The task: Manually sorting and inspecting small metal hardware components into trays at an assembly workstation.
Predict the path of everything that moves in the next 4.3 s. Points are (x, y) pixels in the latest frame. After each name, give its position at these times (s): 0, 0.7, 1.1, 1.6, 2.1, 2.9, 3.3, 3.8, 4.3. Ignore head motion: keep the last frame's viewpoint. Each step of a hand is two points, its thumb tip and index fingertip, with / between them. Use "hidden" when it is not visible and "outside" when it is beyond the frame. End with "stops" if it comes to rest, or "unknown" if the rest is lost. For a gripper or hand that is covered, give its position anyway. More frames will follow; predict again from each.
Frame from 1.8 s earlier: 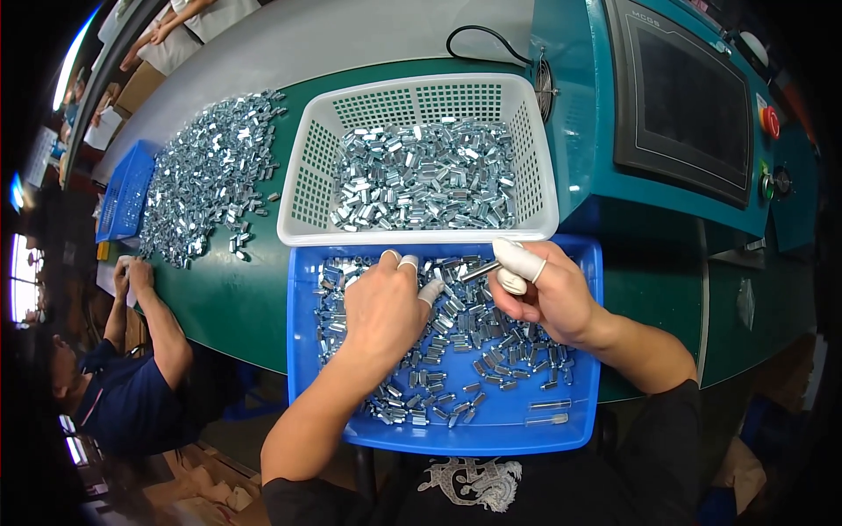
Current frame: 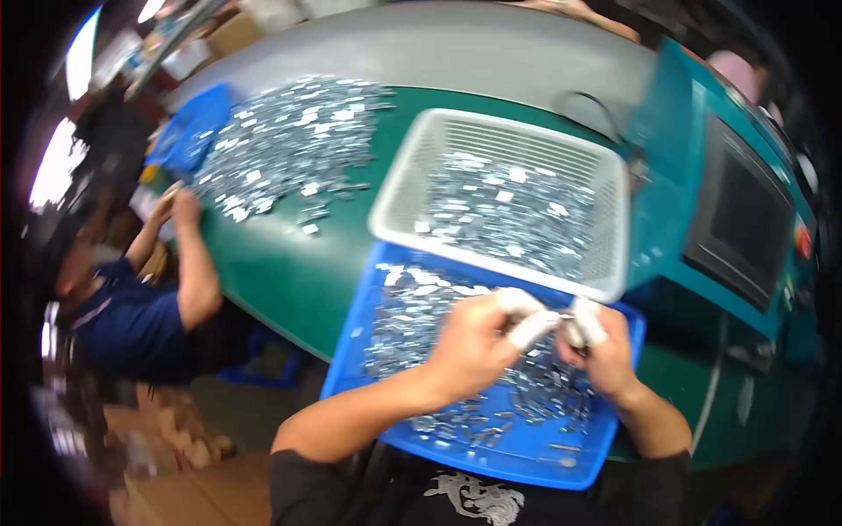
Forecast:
steel thread gauge rod: (566, 317) (559, 323) (566, 292) (572, 311) (567, 319) (566, 322) (561, 317) (558, 327) (557, 329)
silver hex standoff: (553, 320) (557, 329) (530, 285) hidden hidden hidden hidden hidden hidden
left hand: (549, 329)/(548, 317) (556, 329)/(553, 309) (527, 303)/(523, 282) (503, 329)/(505, 316) (492, 334)/(495, 323) (524, 334)/(525, 321) (542, 336)/(540, 316) (543, 342)/(546, 321) (553, 342)/(554, 318)
right hand: (586, 301)/(571, 345) (578, 299)/(557, 336) (603, 286)/(594, 341) (597, 292)/(569, 317) (591, 300)/(577, 342) (587, 303)/(574, 342) (584, 299)/(575, 344) (577, 314)/(569, 351) (572, 314)/(561, 354)

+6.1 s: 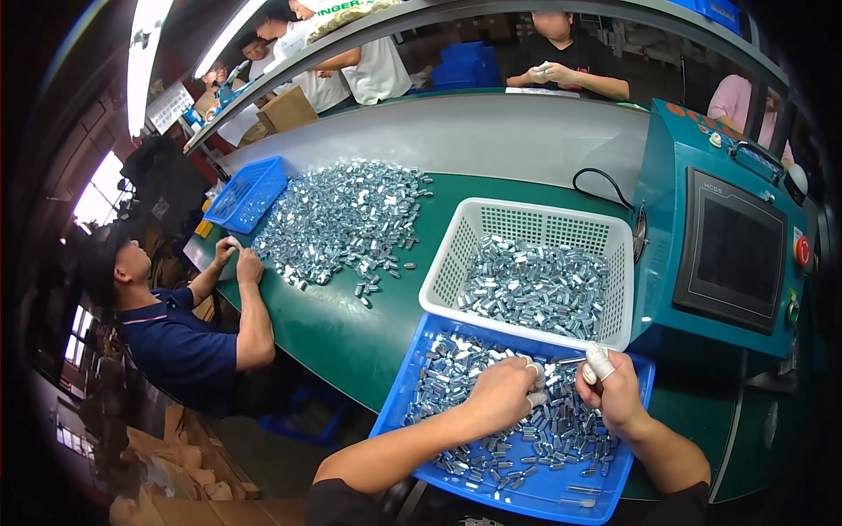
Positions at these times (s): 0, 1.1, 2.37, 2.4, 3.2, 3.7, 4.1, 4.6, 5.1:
left hand: (540, 396)/(534, 383) (548, 379)/(548, 362) (551, 377)/(552, 378) (552, 379)/(553, 376) (534, 390)/(527, 373) (522, 396)/(520, 387) (535, 380)/(527, 375) (540, 370)/(549, 350) (543, 365)/(558, 356)
right hand: (592, 346)/(586, 383) (577, 359)/(573, 392) (579, 365)/(574, 399) (580, 364)/(574, 400) (592, 341)/(583, 377) stops

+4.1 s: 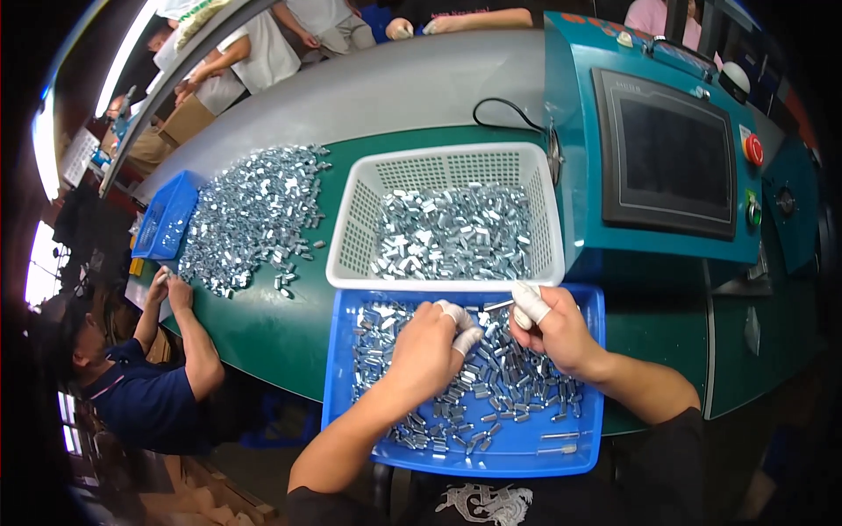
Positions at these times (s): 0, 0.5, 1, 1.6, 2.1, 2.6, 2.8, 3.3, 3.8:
steel thread gauge rod: (500, 305) (500, 304) (499, 308) (498, 316) (497, 323) (497, 315) (497, 316) (502, 304) (497, 309)
silver hex standoff: hidden (473, 312) (477, 316) (485, 321) (484, 326) (485, 322) (487, 321) hidden hidden
left hand: (472, 334)/(461, 330) (469, 325)/(475, 300) (469, 319)/(485, 305) (479, 330)/(487, 309) (484, 330)/(483, 337) (493, 326)/(487, 311) (495, 324)/(489, 308) (450, 287)/(439, 266) (484, 361)/(473, 348)
right hand: (516, 288)/(516, 326) (518, 287)/(519, 325) (518, 288)/(516, 328) (506, 307)/(510, 342) (507, 316)/(513, 350) (506, 296)/(488, 340) (505, 298)/(490, 344) (523, 281)/(525, 325) (517, 289)/(518, 329)

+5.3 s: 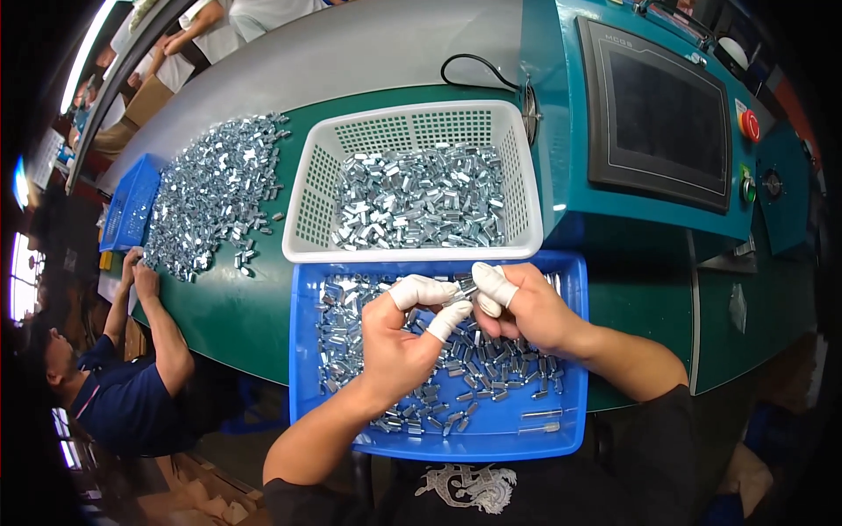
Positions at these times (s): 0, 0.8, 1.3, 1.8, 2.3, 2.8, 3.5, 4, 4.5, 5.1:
steel thread gauge rod: (471, 288) (477, 298) (479, 258) (486, 264) (480, 270) (468, 266) (465, 279) (464, 291) (469, 295) (473, 298)
silver hex standoff: (457, 296) (467, 306) (450, 258) hidden hidden hidden hidden hidden hidden hidden
silver hex standoff: hidden hidden hidden hidden hidden hidden (434, 282) (440, 296) (451, 301) (458, 306)
left hand: (461, 311)/(453, 294) (472, 310)/(459, 298) (447, 269)/(441, 251) (468, 328)/(448, 316) (459, 340)/(453, 330) (449, 314)/(449, 303) (436, 298)/(430, 276) (441, 307)/(444, 287) (458, 304)/(451, 284) (467, 314)/(452, 295)
right hand: (479, 265)/(491, 316) (481, 272)/(469, 321) (502, 240)/(508, 296) (508, 245)/(514, 301) (501, 254)/(507, 304) (494, 253)/(494, 294) (490, 261)/(496, 312) (480, 282)/(494, 324) (484, 279)/(489, 324) (482, 273)/(484, 324)

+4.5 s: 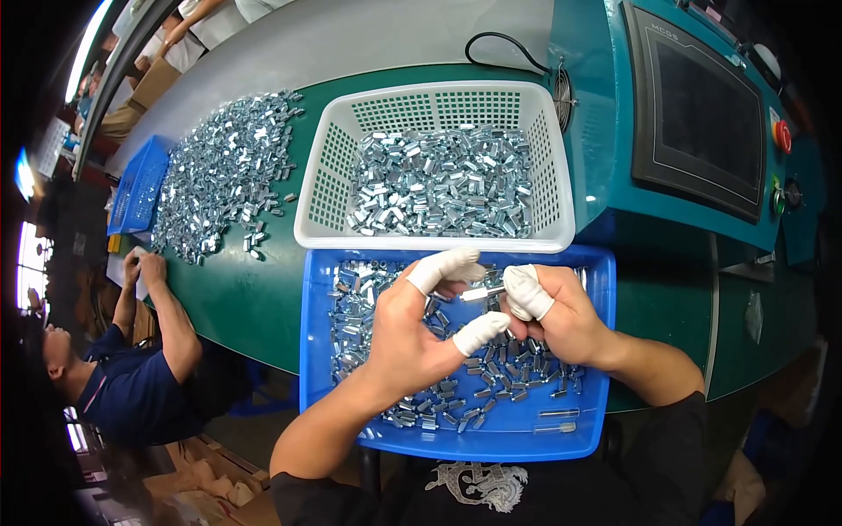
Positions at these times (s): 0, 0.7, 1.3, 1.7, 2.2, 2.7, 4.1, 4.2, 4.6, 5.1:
steel thread gauge rod: (495, 289) (498, 292) (499, 261) (500, 264) (500, 269) (502, 272) (497, 281) (502, 277) (509, 293) (506, 267)
silver hex standoff: hidden hidden hidden hidden hidden (473, 277) (479, 288) (481, 284) (496, 305) (473, 273)
left hand: (482, 298)/(475, 277) (491, 309)/(477, 289) (420, 233)/(409, 214) (450, 303)/(428, 300) (458, 311)/(452, 296) (474, 290)/(482, 269) (484, 302)/(472, 257) (483, 305)/(467, 268) (495, 309)/(489, 288) (474, 289)/(470, 261)
right hand: (511, 273)/(514, 321) (508, 266)/(508, 320) (527, 236)/(528, 286) (528, 239)/(533, 296) (526, 248)/(517, 290) (525, 254)/(530, 308) (511, 254)/(522, 317) (517, 253)/(526, 316) (510, 265)/(538, 325) (529, 242)/(503, 282)

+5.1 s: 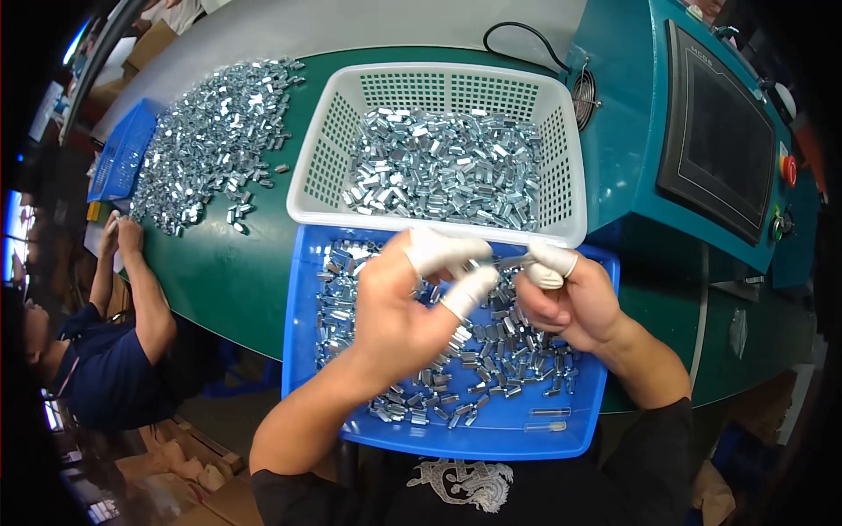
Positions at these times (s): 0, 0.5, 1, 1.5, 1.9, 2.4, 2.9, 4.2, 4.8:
steel thread gauge rod: (514, 260) (517, 253) (516, 258) (509, 267) (504, 281) (507, 288) (515, 286) (511, 255) (506, 271)
silver hex standoff: hidden hidden hidden (477, 270) (479, 284) (490, 293) (502, 296) hidden hidden
left hand: (483, 281)/(482, 251) (439, 276)/(440, 263) (456, 294)/(458, 282) (472, 280)/(470, 257) (490, 293)/(483, 279) (491, 307)/(485, 291) (506, 311)/(502, 275) (444, 280)/(434, 272) (481, 289)/(485, 267)
right hand: (539, 237)/(510, 275) (545, 230)/(544, 285) (544, 237)/(534, 285) (538, 248)/(534, 303) (527, 267)/(527, 311) (524, 269)/(524, 321) (520, 259)/(505, 321) (543, 227)/(540, 295) (534, 250)/(533, 310)

